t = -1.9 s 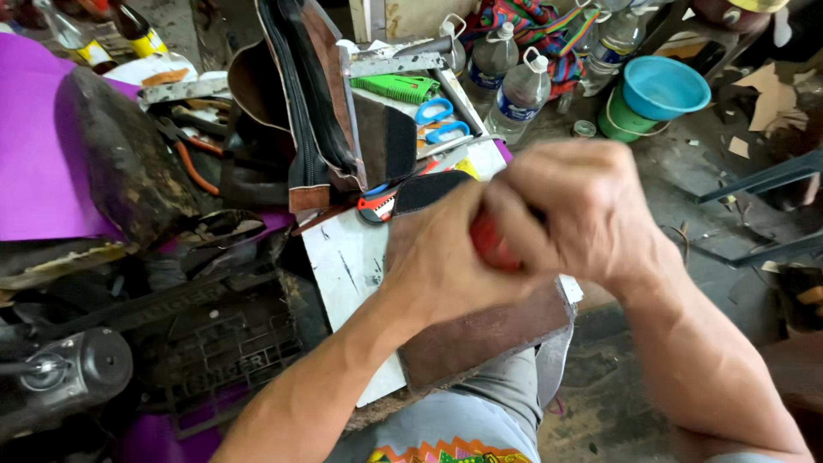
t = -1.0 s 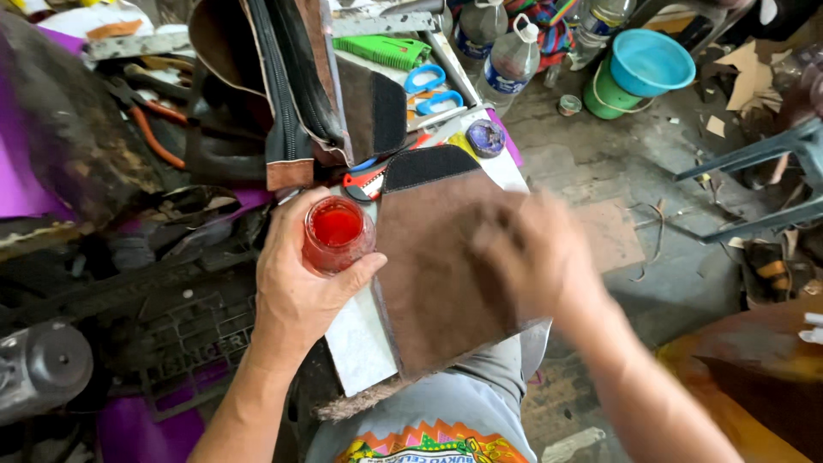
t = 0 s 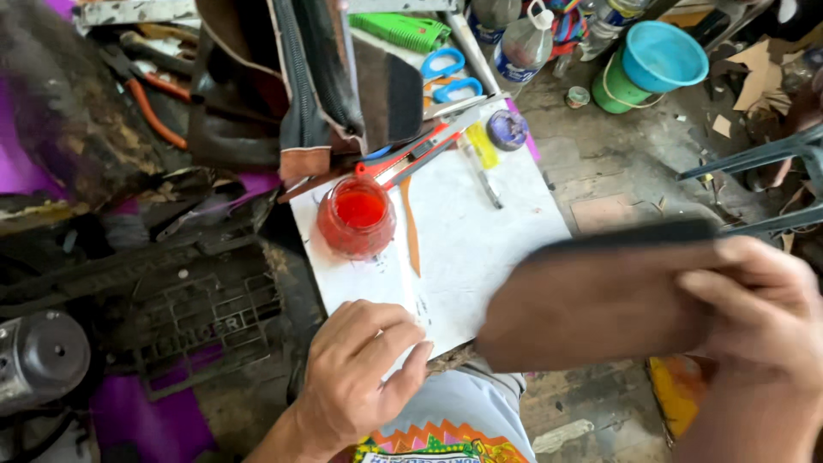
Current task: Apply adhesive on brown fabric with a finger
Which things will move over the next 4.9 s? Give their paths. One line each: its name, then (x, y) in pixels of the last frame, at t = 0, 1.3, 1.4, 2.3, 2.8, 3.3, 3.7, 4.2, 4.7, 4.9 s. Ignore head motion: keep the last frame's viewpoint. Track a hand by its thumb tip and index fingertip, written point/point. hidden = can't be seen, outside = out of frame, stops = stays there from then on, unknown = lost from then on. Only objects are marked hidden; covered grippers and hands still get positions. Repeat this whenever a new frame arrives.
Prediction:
glass jar of red adhesive: (356, 219) (561, 170) (547, 169) (533, 169) stops
brown fabric piece with black velcro patch: (604, 298) (465, 322) (460, 324) (445, 314) (442, 312) (427, 312) (426, 309) stops
left hand: (431, 340)/(422, 340) (391, 374)/(412, 348) (380, 371)/(400, 348) (395, 385)/(439, 339) (400, 395)/(431, 330) (399, 388)/(424, 327) (397, 379)/(426, 327) (400, 380)/(427, 327) (394, 372)/(426, 325) (395, 374)/(426, 325)
right hand: (674, 279)/(681, 243) (534, 200)/(582, 107) (526, 199)/(573, 108) (547, 207)/(551, 170) (600, 144)/(601, 130) (530, 263)/(514, 239) (526, 257)/(510, 232) (521, 257)/(502, 235) (518, 258)/(499, 236) (519, 260)/(496, 237)

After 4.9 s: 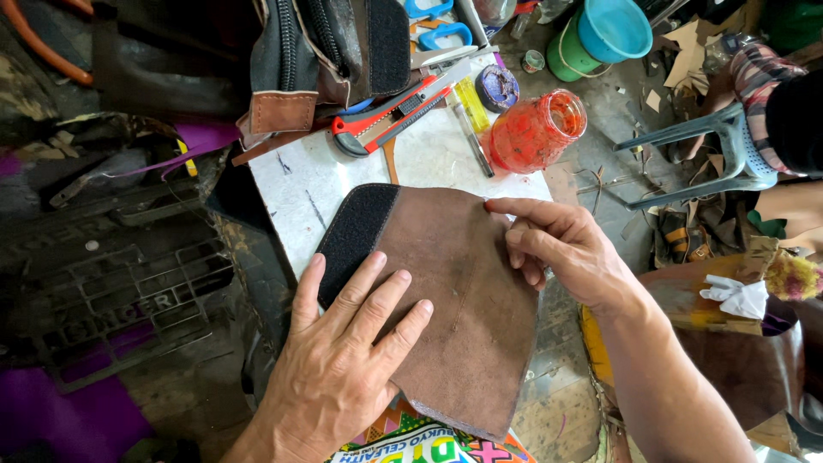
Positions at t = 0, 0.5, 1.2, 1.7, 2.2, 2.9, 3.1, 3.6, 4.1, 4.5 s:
right hand: (513, 233)/(486, 208) (509, 237)/(484, 209) (505, 244)/(481, 220) (509, 251)/(480, 228) (503, 258)/(475, 238) (501, 262)/(472, 250) (502, 265)/(472, 252) (500, 277)/(467, 262) (494, 289)/(466, 267) (495, 300)/(464, 272)

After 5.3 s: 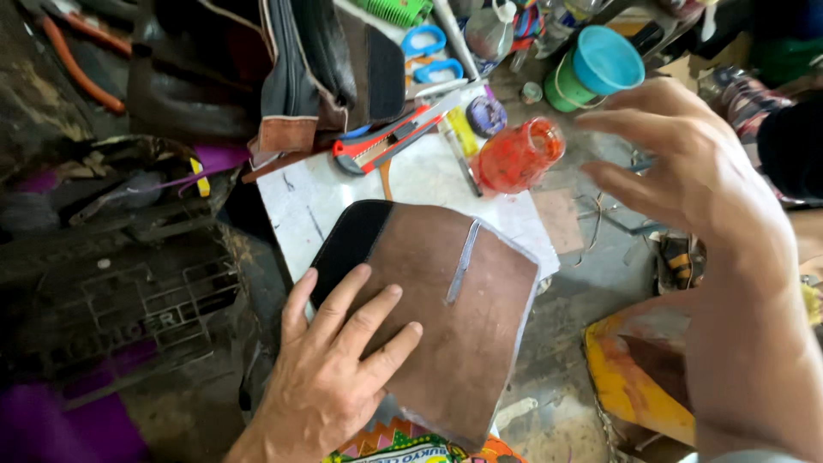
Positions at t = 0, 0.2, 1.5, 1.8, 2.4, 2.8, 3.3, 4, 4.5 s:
brown fabric piece with black velcro patch: (433, 309) (433, 311) (417, 294) (417, 294) (415, 291) stops
left hand: (378, 360)/(413, 331) (381, 349)/(412, 333) (363, 330)/(397, 322) (365, 325)/(398, 321) (361, 326)/(396, 321) stops
right hand: (593, 156)/(587, 116) (560, 182)/(534, 124) (514, 295)/(482, 257) (497, 295)/(467, 256) (485, 306)/(456, 265) (481, 317)/(451, 272) (477, 332)/(446, 280) (468, 341)/(438, 290) (462, 353)/(434, 303)

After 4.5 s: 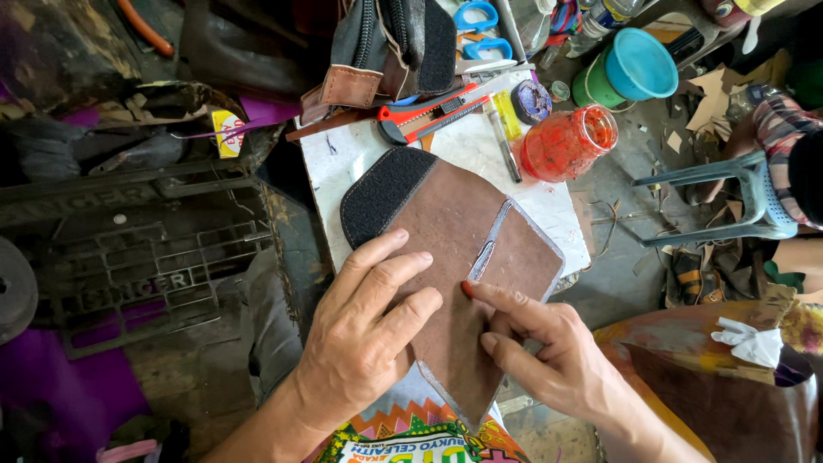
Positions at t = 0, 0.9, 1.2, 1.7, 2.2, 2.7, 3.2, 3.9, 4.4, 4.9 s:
left hand: (398, 296)/(428, 294) (402, 293)/(430, 292) (404, 291)/(430, 291) (392, 289)/(430, 293) (375, 276)/(420, 271) (387, 282)/(427, 279) (404, 293)/(421, 275) (387, 301)/(424, 278) (396, 297)/(423, 281) (402, 298)/(422, 277)
right hand: (488, 339)/(464, 285) (478, 358)/(458, 309) (473, 360)/(454, 310) (586, 302)/(566, 286) (568, 185)/(572, 135) (664, 122)/(667, 103) (479, 360)/(454, 312) (470, 350)/(444, 309) (467, 352)/(441, 317) (457, 363)/(430, 323)

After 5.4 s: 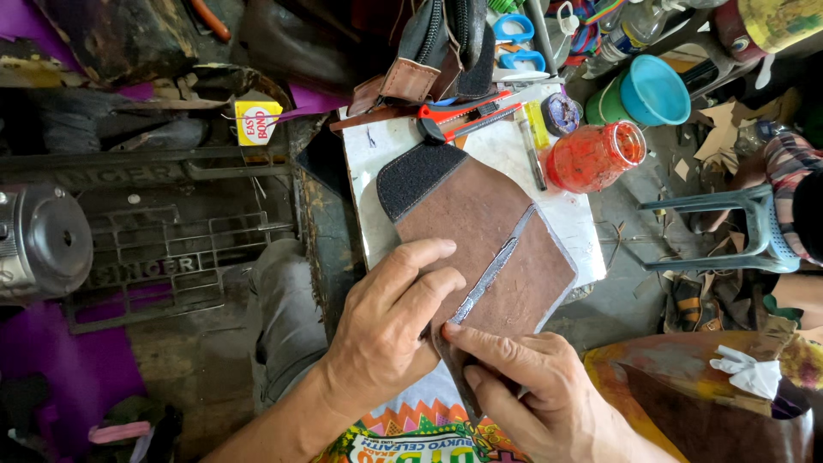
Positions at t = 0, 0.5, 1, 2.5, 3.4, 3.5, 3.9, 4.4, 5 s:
left hand: (430, 308)/(457, 279) (441, 299)/(456, 278) (433, 302)/(456, 278) (435, 301)/(460, 279) (439, 288)/(460, 279) (441, 296)/(460, 282) (434, 303)/(459, 283) (432, 302)/(459, 282) (449, 301)/(460, 282)
right hand: (475, 370)/(444, 333) (467, 378)/(430, 350) (481, 366)/(451, 329) (486, 368)/(448, 334) (503, 351)/(468, 317) (508, 352)/(472, 325) (488, 367)/(454, 341) (487, 369)/(452, 339) (488, 360)/(457, 334)

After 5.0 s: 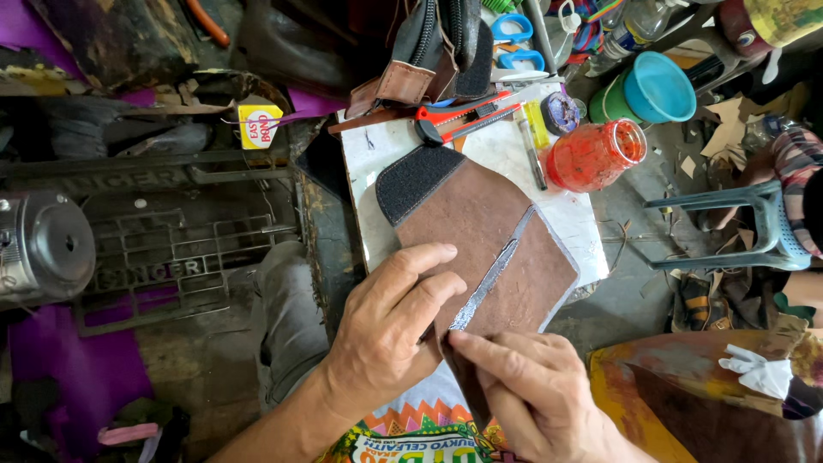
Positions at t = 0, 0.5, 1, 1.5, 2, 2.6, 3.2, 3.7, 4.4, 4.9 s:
left hand: (445, 303)/(456, 284) (430, 295)/(455, 284) (439, 298)/(456, 286) (431, 293)/(460, 291) (425, 295)/(460, 292) (433, 295)/(461, 292) (448, 298)/(458, 291) (443, 296)/(462, 291) (428, 296)/(460, 291) (432, 296)/(458, 294)
right hand: (485, 362)/(454, 336) (504, 357)/(474, 330) (506, 362)/(472, 338) (542, 277)/(516, 247) (539, 283)/(513, 253) (538, 298)/(508, 288) (529, 297)/(495, 274) (526, 306)/(494, 288) (518, 325)/(488, 293) (516, 315)/(490, 286)

